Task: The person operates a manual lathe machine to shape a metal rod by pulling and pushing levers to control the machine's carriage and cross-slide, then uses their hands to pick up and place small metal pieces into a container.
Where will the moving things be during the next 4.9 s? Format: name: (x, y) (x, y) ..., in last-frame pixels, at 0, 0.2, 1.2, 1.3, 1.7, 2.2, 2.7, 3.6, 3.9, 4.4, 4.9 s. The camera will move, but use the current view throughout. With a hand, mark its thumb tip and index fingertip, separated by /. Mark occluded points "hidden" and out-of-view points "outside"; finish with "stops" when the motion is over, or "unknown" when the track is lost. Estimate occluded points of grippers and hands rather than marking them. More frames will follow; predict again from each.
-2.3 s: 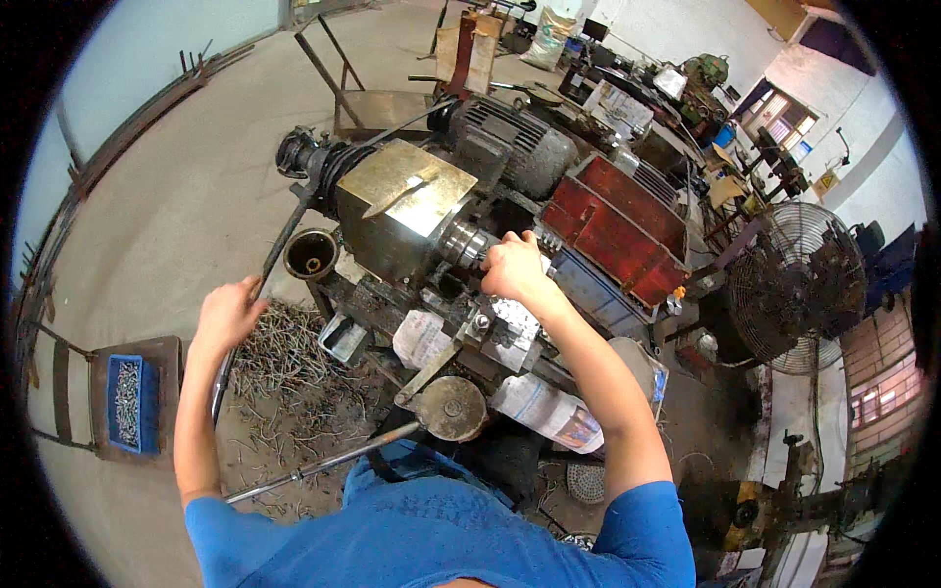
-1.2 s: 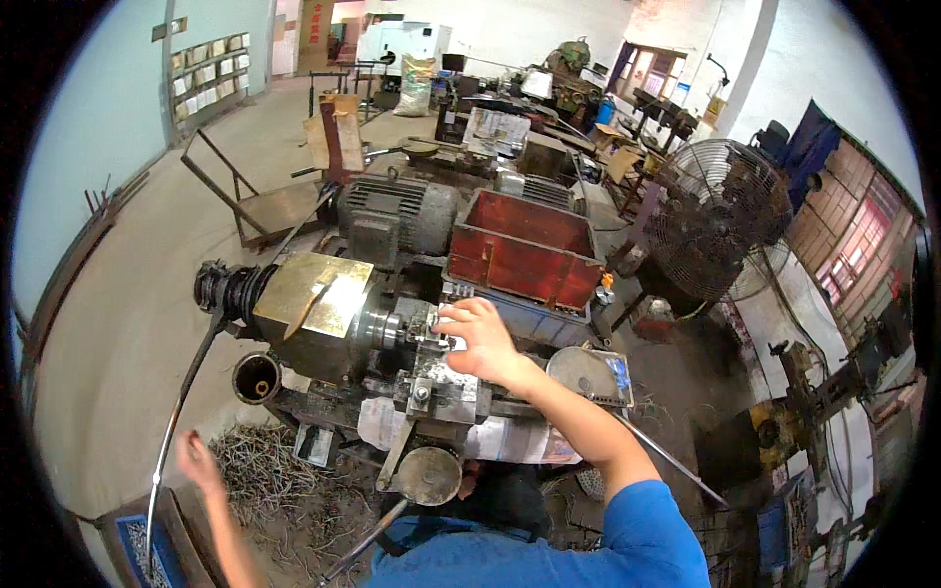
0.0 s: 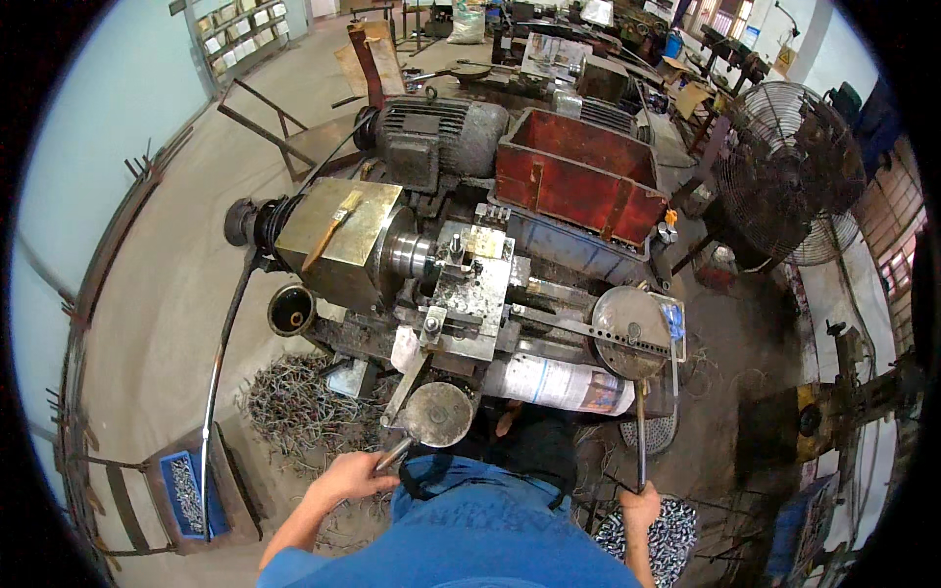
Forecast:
long steel clamping lever: (222, 348) (222, 348) (222, 348) (222, 348) (222, 348) (224, 370) (252, 380) (225, 362) (233, 354) (235, 361) (241, 380)
chrome carriage lever with round disc: (641, 437) (635, 439) (705, 421) stops
small metal piece: hidden hidden hidden hidden hidden hidden hidden hidden hidden (650, 483) (490, 377)
left hand: (395, 483)/(383, 468) (393, 474)/(386, 464) (351, 370)/(336, 373) (351, 367)/(339, 374) (329, 368)/(317, 363) (214, 376)/(217, 392) (263, 398)/(249, 403) (239, 370)/(245, 363) (241, 357)/(249, 352) (245, 363)/(235, 342) (480, 368)/(499, 394)
right hand: (630, 492)/(637, 493) (615, 497)/(625, 495) (668, 429)/(681, 411) (663, 425)/(673, 410) (555, 323)/(553, 293) (441, 275)/(444, 266) (446, 269)/(450, 262) (685, 420)/(679, 406) (646, 510)/(651, 510) (645, 498)/(646, 486) (504, 428)/(492, 387)

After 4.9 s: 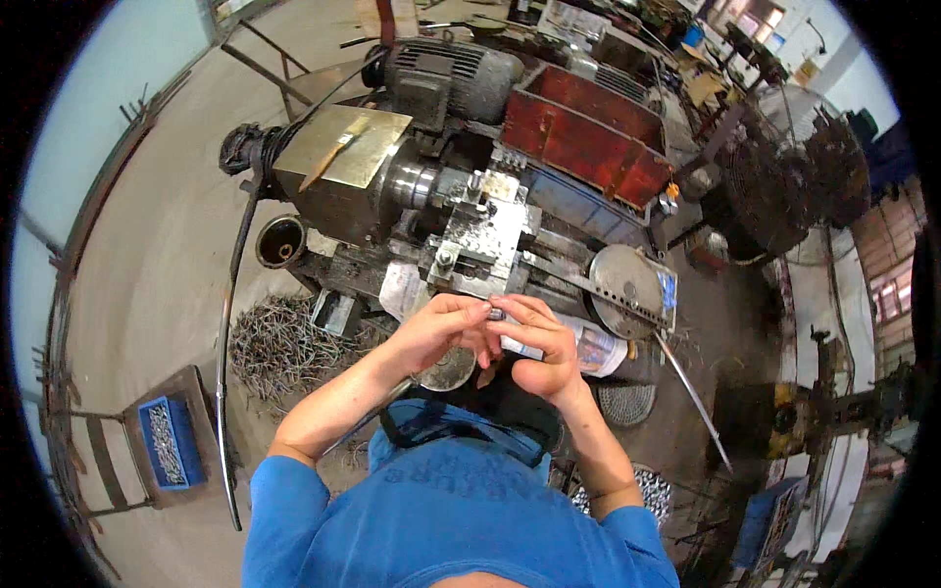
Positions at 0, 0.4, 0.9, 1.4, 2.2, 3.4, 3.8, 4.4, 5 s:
long steel clamping lever: (226, 310) (226, 310) (226, 310) (225, 327) (188, 285) (203, 278) stops
chrome carriage lever with round disc: (691, 392) (691, 392) (691, 392) (691, 392) (691, 392) (631, 406) (622, 406) (693, 383) (718, 393)
steel lathe carriage with tool posts: (482, 235) (482, 235) (482, 235) (482, 235) (482, 235) (463, 238) (465, 234) (477, 237) (481, 231)
small metal piece: (494, 313) (467, 297) (430, 213) (434, 194) (445, 191) stops
left hand: (483, 304)/(499, 333) (473, 308)/(461, 317) (342, 286)/(345, 252) (239, 363)/(224, 357) (207, 295)/(200, 285) (368, 406)/(368, 388) (384, 423)/(377, 416) (331, 314)/(313, 310) (320, 319)/(307, 313)
right hand: (504, 369)/(494, 326) (486, 346)/(474, 317) (457, 250)/(442, 231) (448, 214)/(447, 206) (472, 208)/(467, 194) (617, 455)/(628, 454) (602, 454)/(613, 453) (679, 380)/(696, 361) (595, 288)/(596, 260)

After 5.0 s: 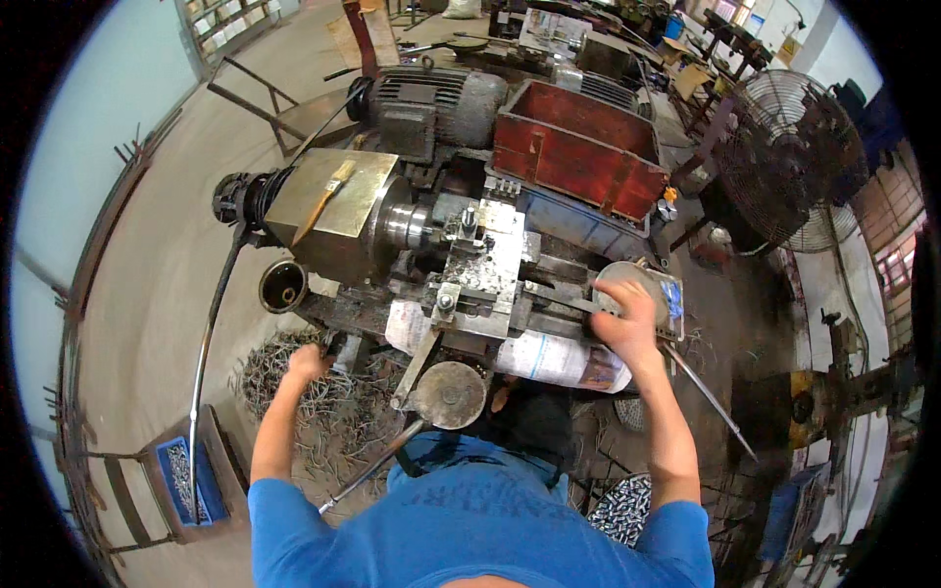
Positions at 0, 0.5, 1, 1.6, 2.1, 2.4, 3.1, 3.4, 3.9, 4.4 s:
long steel clamping lever: (209, 325) (213, 357) (237, 355) (240, 349) (226, 334) (224, 340) (222, 354) (252, 336) stops
small metal piece: hidden hidden hidden hidden hidden hidden (655, 470) (611, 449) (434, 347) (459, 351)
left hand: (331, 358)/(318, 352) (222, 364)/(208, 375) (253, 362)/(251, 364) (252, 349)/(254, 351) (233, 339)/(239, 337) (233, 338)/(237, 337) (228, 360)/(216, 348) (344, 314)/(354, 308) (409, 332)/(439, 328) (462, 352)/(453, 369)
right hand: (600, 316)/(599, 286) (439, 253)/(442, 240) (512, 192)/(512, 185) (655, 252)/(655, 230) (702, 442)/(705, 432) (640, 494)/(644, 488) (643, 481)/(651, 471) (601, 419)/(606, 389) (455, 399)/(453, 384) (477, 401)/(462, 370)

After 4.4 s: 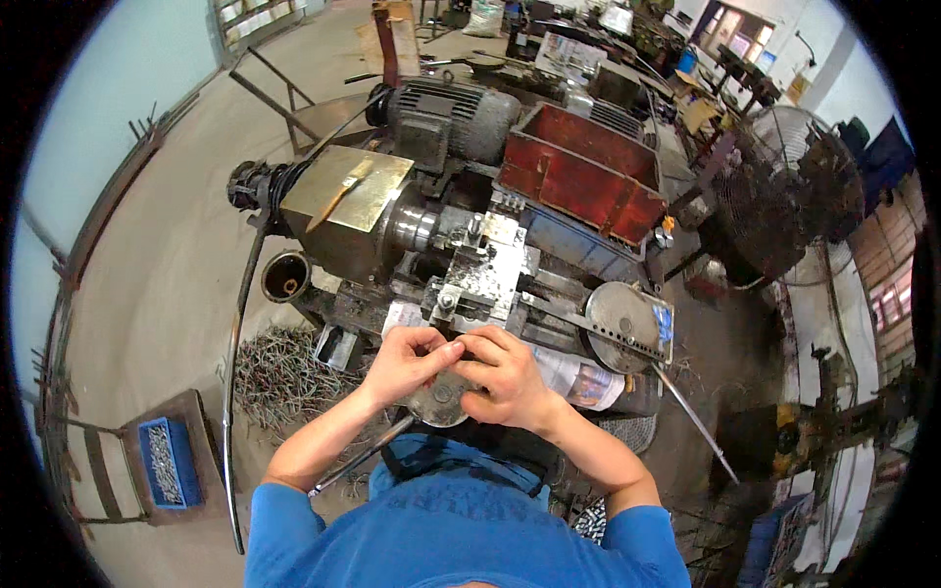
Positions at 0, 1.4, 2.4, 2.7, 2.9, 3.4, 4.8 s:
long steel clamping lever: (237, 332) (236, 341) (212, 363) (210, 363) (212, 365) (199, 365) (209, 322)
chrome carriage lever with round disc: (695, 416) hidden hidden hidden hidden hidden (644, 426)
small metal piece: (457, 344) (458, 234) (460, 222) (458, 223) (456, 218) (442, 237) (442, 237)
left hand: (459, 348)/(449, 364) (245, 374)/(237, 363) (227, 359)/(222, 355) (223, 362)/(219, 359) (225, 362)/(221, 359) (200, 377)/(196, 374) (308, 356)/(305, 339)
right hand: (470, 395)/(458, 364) (463, 243)/(460, 234) (455, 241)/(458, 226) (454, 239)/(459, 225) (453, 233)/(457, 221) (474, 279)/(459, 253) (640, 476)/(651, 473)

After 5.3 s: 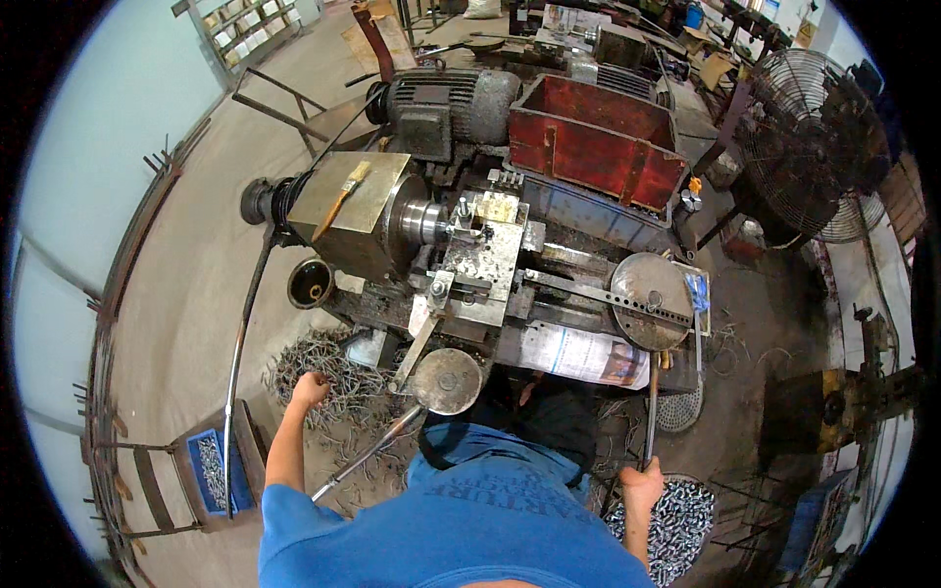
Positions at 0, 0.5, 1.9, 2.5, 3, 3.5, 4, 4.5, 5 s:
long steel clamping lever: (240, 337) (240, 337) (264, 344) (260, 338) (245, 329) (244, 332) (253, 322) (254, 350) (254, 350)
chrome carriage lever with round disc: (651, 416) (727, 399) stops
small metal piece: hidden hidden hidden hidden hidden hidden (679, 462) (518, 346) (496, 310)
left hand: (326, 385)/(326, 386) (350, 352)/(344, 338) (276, 362)/(263, 368) (273, 336)/(275, 336) (258, 333)/(263, 332) (256, 333)/(260, 333) (264, 329)/(253, 313) (516, 356)/(513, 355) (486, 318)/(477, 332)
right hand: (630, 471)/(645, 464) (730, 411)/(741, 401) (442, 242)/(445, 236) (637, 195)/(634, 157) (670, 490)/(674, 483) (653, 498)/(660, 495) (660, 481)/(673, 462) (525, 412)/(511, 369) (502, 367)/(484, 334)

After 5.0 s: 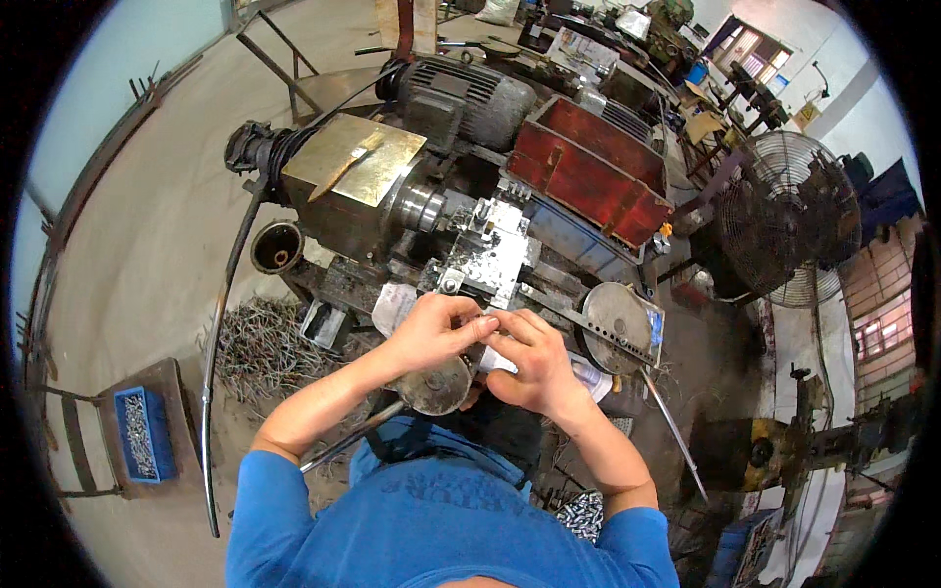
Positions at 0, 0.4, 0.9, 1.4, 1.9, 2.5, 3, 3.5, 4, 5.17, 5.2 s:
long steel clamping lever: (218, 319) (218, 319) (218, 319) (216, 325) (175, 293) (196, 280) stops
chrome carriage lever with round disc: (673, 426) (673, 426) (673, 426) (673, 426) (673, 426) (673, 426) (671, 428) (609, 435) (607, 434) (683, 428) (683, 428)
steel lathe carriage with tool posts: (487, 253) (487, 253) (487, 253) (487, 253) (487, 253) (487, 253) (477, 267) (462, 259) (454, 259) (487, 258) (487, 258)
small metal piece: (487, 315) (464, 291) (451, 232) (446, 217) stops
left hand: (493, 322)/(475, 334) (471, 297)/(455, 318) (327, 254)/(330, 269) (219, 355)/(208, 339) (164, 329)/(162, 326) (309, 333)/(299, 325) (297, 327)/(298, 312) (267, 381)/(264, 378) (282, 362)/(280, 359) (292, 310)/(286, 301) (283, 300)/(281, 290)
right hand: (498, 372)/(488, 338) (477, 351)/(459, 319) (464, 262)/(454, 243) (460, 241)/(450, 231) (454, 233)/(465, 227) (570, 282)/(568, 259) (666, 446)/(675, 438) (588, 492)/(598, 490) (585, 489)/(598, 487) (538, 280)/(529, 252) (516, 267)/(503, 239)

